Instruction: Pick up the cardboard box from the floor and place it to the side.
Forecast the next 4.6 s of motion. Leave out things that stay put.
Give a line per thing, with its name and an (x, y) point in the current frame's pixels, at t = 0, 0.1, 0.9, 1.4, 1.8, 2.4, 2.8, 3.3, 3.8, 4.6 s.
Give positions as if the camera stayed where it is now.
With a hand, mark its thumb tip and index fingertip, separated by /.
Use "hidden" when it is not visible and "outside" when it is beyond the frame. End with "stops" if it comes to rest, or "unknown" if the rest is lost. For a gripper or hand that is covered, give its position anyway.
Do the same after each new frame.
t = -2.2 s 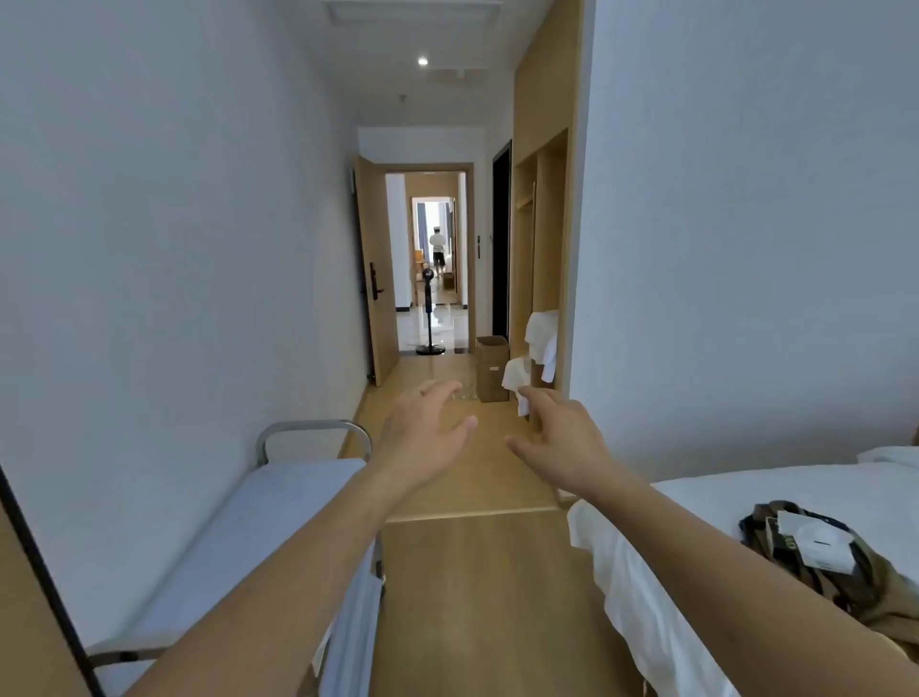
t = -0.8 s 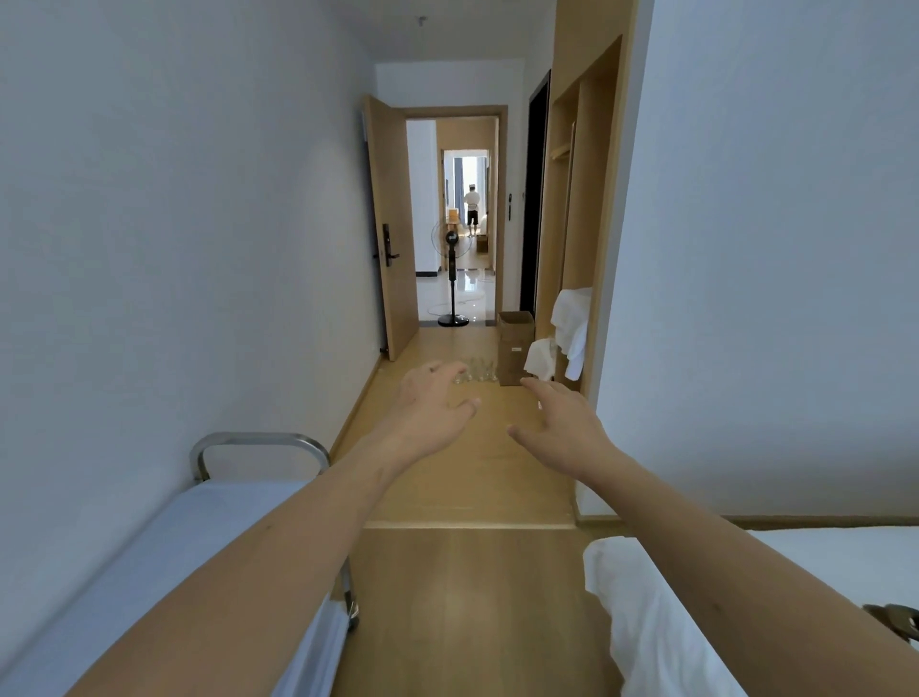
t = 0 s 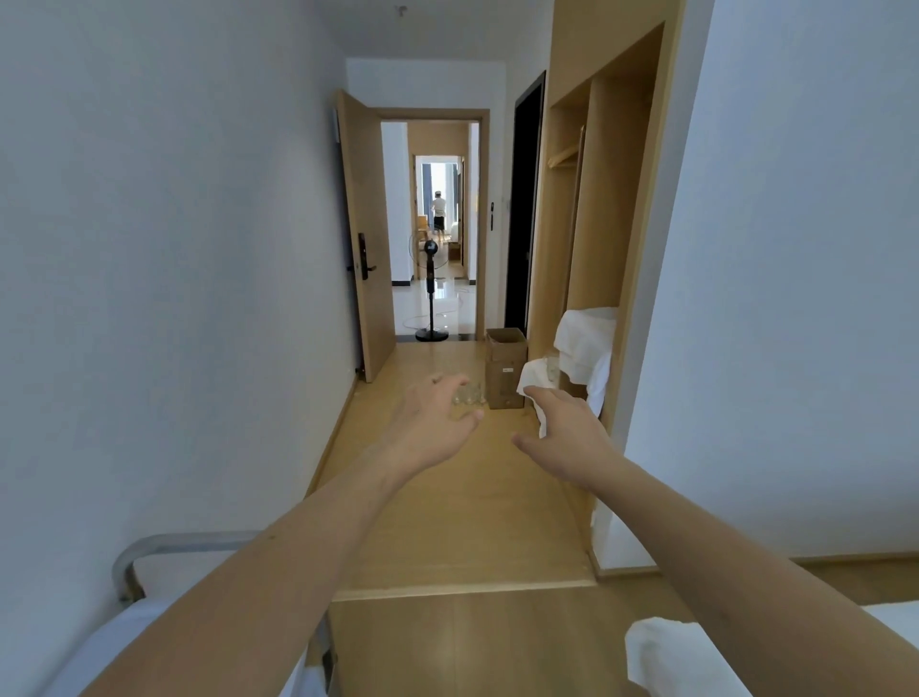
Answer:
left hand: (478, 408)/(465, 376) (481, 399)/(469, 370) (532, 326)/(518, 310) (520, 310)/(511, 296) (495, 292)/(489, 280) (484, 293)/(478, 284) (490, 275)/(483, 267) (487, 273)/(481, 266) (475, 265)/(474, 258) (488, 276)/(487, 271)
right hand: (512, 431)/(526, 383) (513, 422)/(526, 377) (549, 341)/(554, 316) (531, 323)/(538, 303) (506, 305)/(511, 289) (493, 301)/(499, 287) (496, 280)/(501, 268) (492, 282)/(497, 271) (480, 272)/(485, 266) (491, 281)/(499, 276)

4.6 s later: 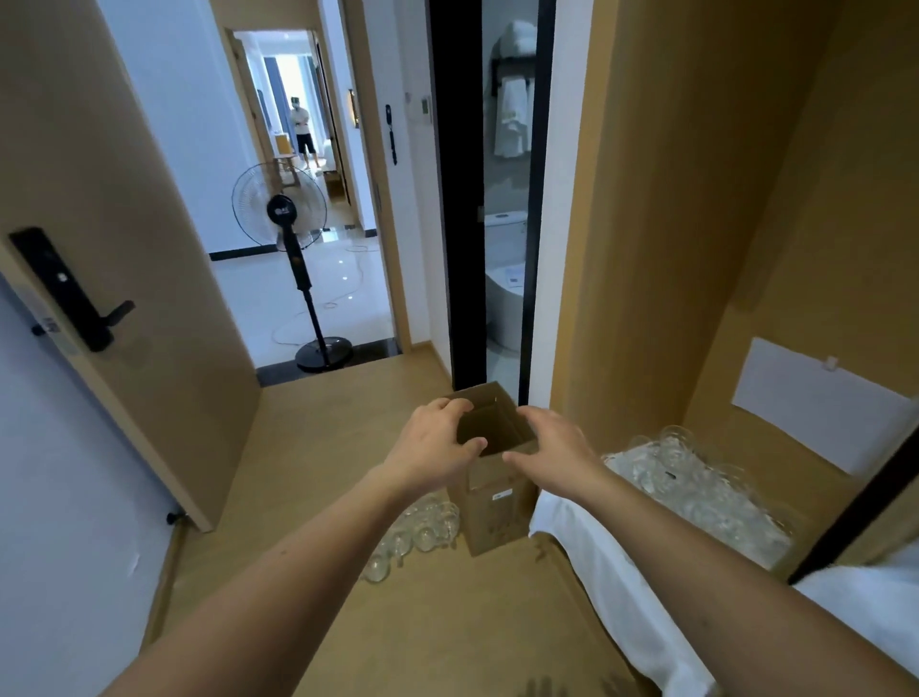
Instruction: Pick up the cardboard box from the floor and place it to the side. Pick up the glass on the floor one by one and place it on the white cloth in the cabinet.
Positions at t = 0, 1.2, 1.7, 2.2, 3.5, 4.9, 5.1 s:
tall clear glass tumbler: hidden hidden (627, 502) (627, 502) (620, 502) (630, 282) (617, 248)
dimpled glass mug with handle: hidden (636, 487) (636, 487) (636, 487) (644, 534) (701, 311) (700, 279)
left hand: (486, 436)/(470, 396) (582, 409)/(585, 395) (595, 442)/(605, 428) (607, 469)/(612, 453) (620, 508)/(626, 484) (639, 268)/(641, 251) (630, 226)/(630, 210)
right hand: (500, 449)/(514, 405) (591, 432)/(620, 426) (602, 471)/(637, 476) (627, 511)/(655, 528) (626, 552)/(622, 560) (681, 330)/(691, 341) (682, 299)/(691, 310)

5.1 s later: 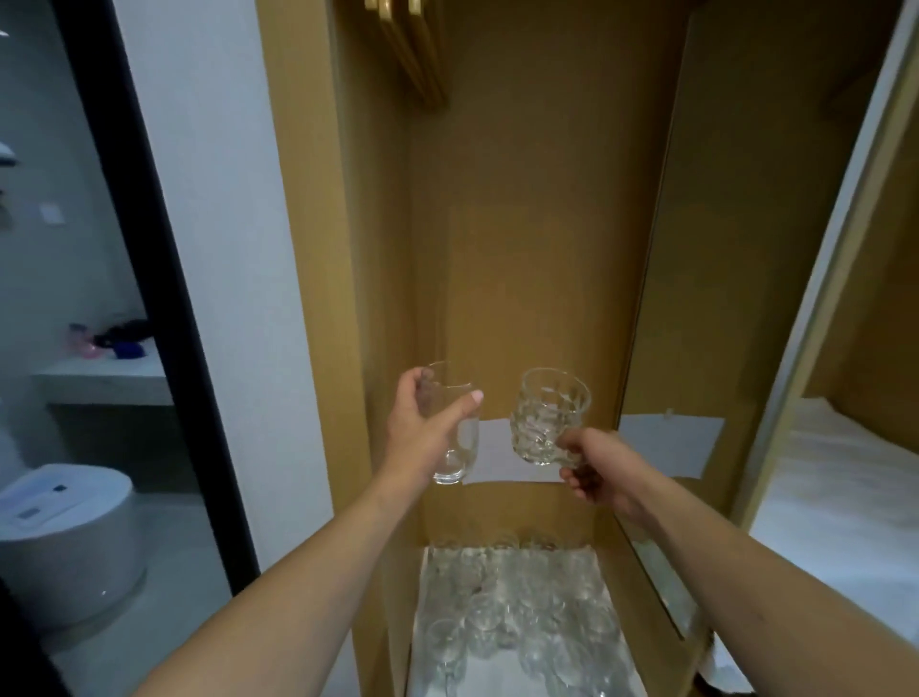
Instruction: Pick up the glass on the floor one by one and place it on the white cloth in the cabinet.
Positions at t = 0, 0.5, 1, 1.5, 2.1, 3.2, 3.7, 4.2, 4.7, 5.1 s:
tall clear glass tumbler: (449, 424) (524, 466) (818, 534) outside outside (831, 443) (795, 447) (784, 449) (770, 446) (746, 419)
dimpled glass mug with handle: (550, 417) (629, 448) (903, 532) outside outside (885, 454) (823, 446) (811, 447) (816, 440) (804, 426)
left hand: (479, 396)/(440, 375) (557, 410)/(524, 394) (888, 466)/(787, 436) outside outside (856, 419)/(795, 409) (813, 433)/(756, 421) (803, 449)/(746, 431) (802, 474)/(738, 437) (769, 425)/(711, 413)
right hand: (559, 445)/(562, 450) (652, 480)/(655, 485) outside outside outside (900, 474)/(901, 481) (842, 466)/(834, 467) (847, 459)/(839, 464) (841, 473)/(804, 449) (808, 443)/(804, 426)

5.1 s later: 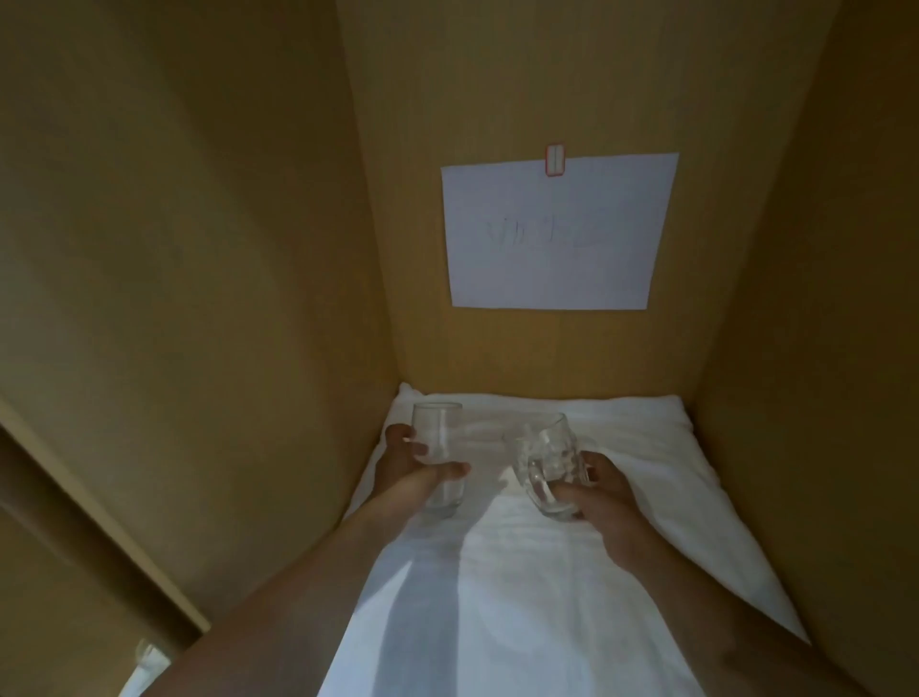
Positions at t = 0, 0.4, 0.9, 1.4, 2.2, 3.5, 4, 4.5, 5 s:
tall clear glass tumbler: (438, 454) (442, 411) (418, 390) (425, 384) stops
dimpled glass mug with handle: (550, 464) (549, 428) (518, 416) (493, 407) (471, 407) (480, 405) stops
left hand: (473, 465)/(421, 433) (460, 426)/(430, 376) (418, 405)/(428, 378) (425, 391)/(441, 370) (440, 390)/(445, 356) (466, 482)/(459, 416) (442, 580)/(430, 493) outside/(306, 678) outside
right hand: (543, 493)/(559, 462) (532, 449)/(556, 414) (525, 430)/(512, 374) (499, 416)/(475, 371) (478, 413)/(456, 367) (506, 502)/(510, 422) (482, 592)/(489, 493) outside/(388, 672) outside

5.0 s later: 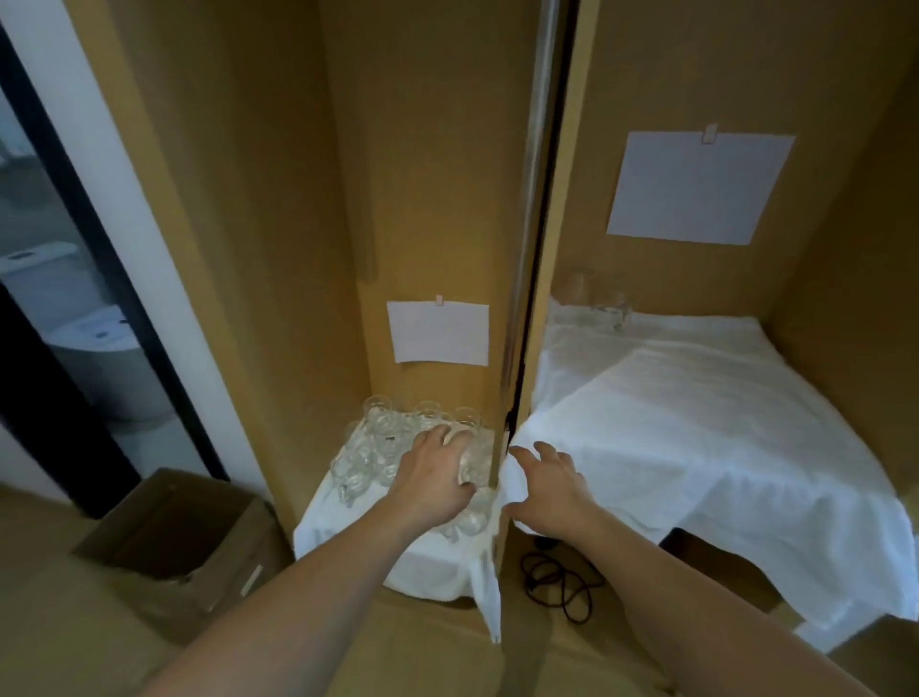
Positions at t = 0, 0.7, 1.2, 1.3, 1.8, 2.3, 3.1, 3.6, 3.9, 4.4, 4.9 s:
clear glass tumbler: hidden hidden hidden (424, 475) (424, 475) (424, 475) (424, 475) (411, 477) (393, 465) (368, 378) (331, 292)
dimpled glass mug with handle: hidden hidden hidden hidden (437, 497) (437, 497) (437, 497) (431, 494) (422, 475) (416, 386) (385, 293)
left hand: (474, 482)/(468, 428) (344, 461)/(333, 429) (344, 455)/(336, 428) (346, 454)/(341, 427) (368, 456)/(371, 429) (397, 469)/(393, 445) (421, 486)/(421, 454) (412, 487)/(412, 460) (395, 476)/(395, 448) (370, 386)/(366, 358) (337, 283)/(324, 257)
right hand: (503, 504)/(513, 444) (378, 475)/(387, 438) (373, 469)/(388, 442) (375, 470)/(392, 445) (386, 491)/(415, 475) (408, 517)/(437, 510) (431, 524)/(440, 531) (426, 534)/(427, 535) (417, 513)/(418, 514) (414, 409)/(415, 413) (400, 305)/(387, 317)

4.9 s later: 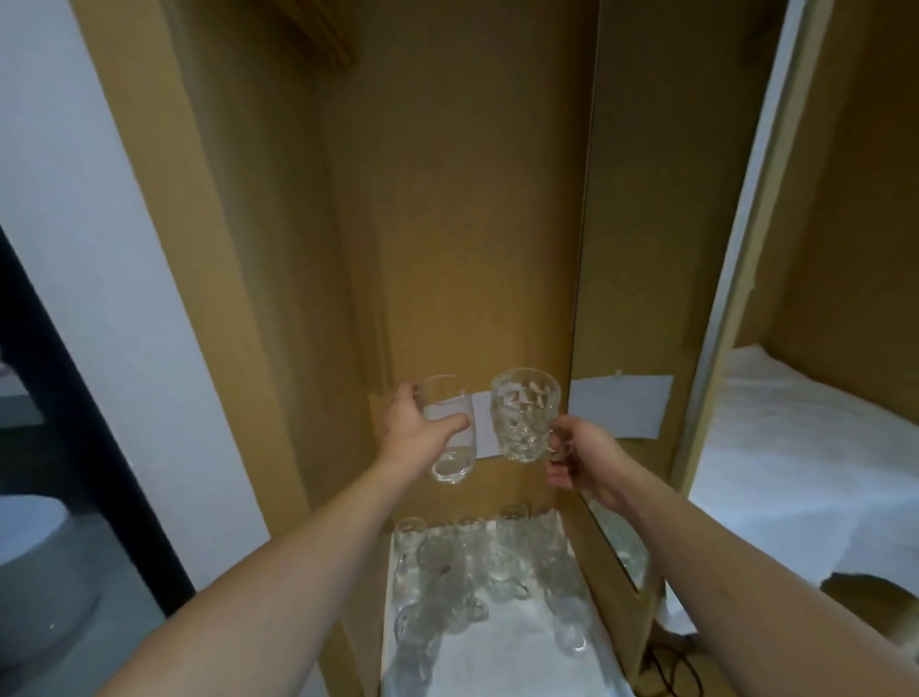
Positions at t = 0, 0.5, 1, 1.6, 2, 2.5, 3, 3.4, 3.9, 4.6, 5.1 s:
clear glass tumbler: (447, 428) (552, 461) (813, 484) outside (889, 452) (792, 423) (760, 414) (750, 407) (736, 406) (724, 405) (701, 384)
dimpled glass mug with handle: (524, 415) (654, 464) outside outside outside (885, 426) (834, 413) (816, 396) (792, 395) (776, 392) (741, 358)
left hand: (469, 418)/(425, 388) (592, 439)/(533, 411) (917, 466)/(781, 404) outside outside/(860, 397) (832, 397)/(769, 382) (794, 397)/(740, 385) (783, 394)/(731, 383) (764, 398)/(718, 382) (754, 395)/(705, 380) (730, 363)/(682, 366)
right hand: (554, 425)/(557, 445) (702, 476)/(716, 518) outside outside outside (915, 430)/outside (853, 419)/(859, 435) (831, 405)/(840, 419) (822, 406)/(814, 426) (790, 424)/(778, 400) (744, 365)/(743, 355)

